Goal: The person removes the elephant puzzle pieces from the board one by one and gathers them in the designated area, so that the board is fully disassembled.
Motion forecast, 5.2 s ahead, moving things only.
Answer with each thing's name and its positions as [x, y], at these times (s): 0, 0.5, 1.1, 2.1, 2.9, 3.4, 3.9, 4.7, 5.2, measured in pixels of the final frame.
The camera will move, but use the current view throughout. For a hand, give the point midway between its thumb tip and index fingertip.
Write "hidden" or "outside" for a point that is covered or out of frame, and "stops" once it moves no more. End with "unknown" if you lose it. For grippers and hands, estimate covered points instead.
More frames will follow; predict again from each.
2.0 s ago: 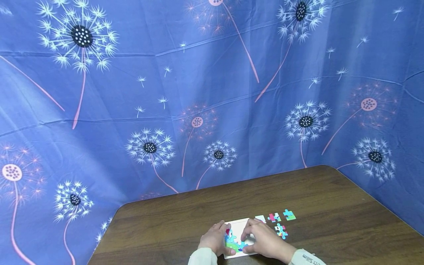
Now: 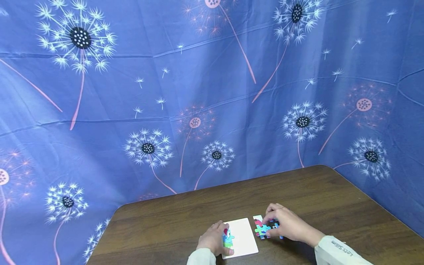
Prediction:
blue and green puzzle piece: [263, 230] [277, 225] [289, 224] [293, 228] stops
right hand: [269, 234] [282, 230] [296, 229] [298, 230] [268, 230] [244, 233] [234, 233] stops

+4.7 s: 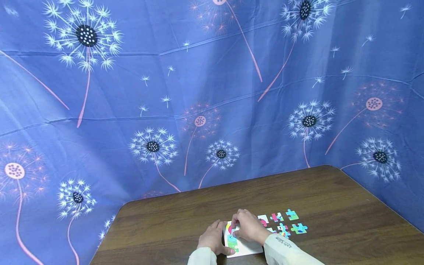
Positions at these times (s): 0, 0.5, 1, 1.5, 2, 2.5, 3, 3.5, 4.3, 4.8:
yellow and red puzzle piece: [231, 229] [231, 229] [232, 230] [236, 229] [243, 229] [253, 230] [261, 232] [269, 241] [273, 248] [273, 250]
right hand: [238, 235] [238, 233] [238, 234] [241, 232] [249, 232] [258, 234] [268, 238] [278, 247] [280, 250] [268, 243]

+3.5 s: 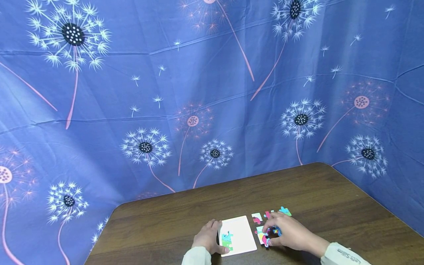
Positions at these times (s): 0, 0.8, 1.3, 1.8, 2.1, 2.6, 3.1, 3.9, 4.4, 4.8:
yellow and red puzzle piece: [263, 239] [267, 245] stops
light blue puzzle piece: [227, 237] [227, 237] [227, 237] [227, 237] [227, 237] [227, 237] [227, 237] [227, 231] [233, 234] [236, 235]
right hand: [271, 244] [273, 248] [261, 240] [249, 237] [242, 236] [236, 238] [233, 240] [234, 232] [240, 238] [242, 239]

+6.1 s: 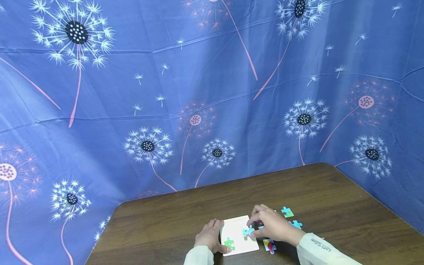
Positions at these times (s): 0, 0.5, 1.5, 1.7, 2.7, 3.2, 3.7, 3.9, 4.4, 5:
light blue puzzle piece: [248, 232] [258, 233] [279, 241] [283, 242] stops
right hand: [253, 236] [262, 237] [287, 246] [290, 247] [281, 238] [258, 238] [242, 244] [238, 248] [235, 248] [241, 247]

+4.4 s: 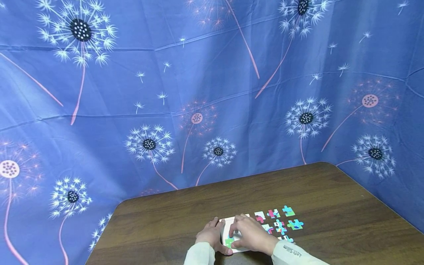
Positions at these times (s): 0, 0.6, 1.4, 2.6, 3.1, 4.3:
green corner puzzle piece: [230, 242] [235, 239] [241, 236] [280, 233] [296, 237] [303, 241]
right hand: [236, 246] [242, 245] [247, 241] [286, 238] [304, 243] [312, 246]

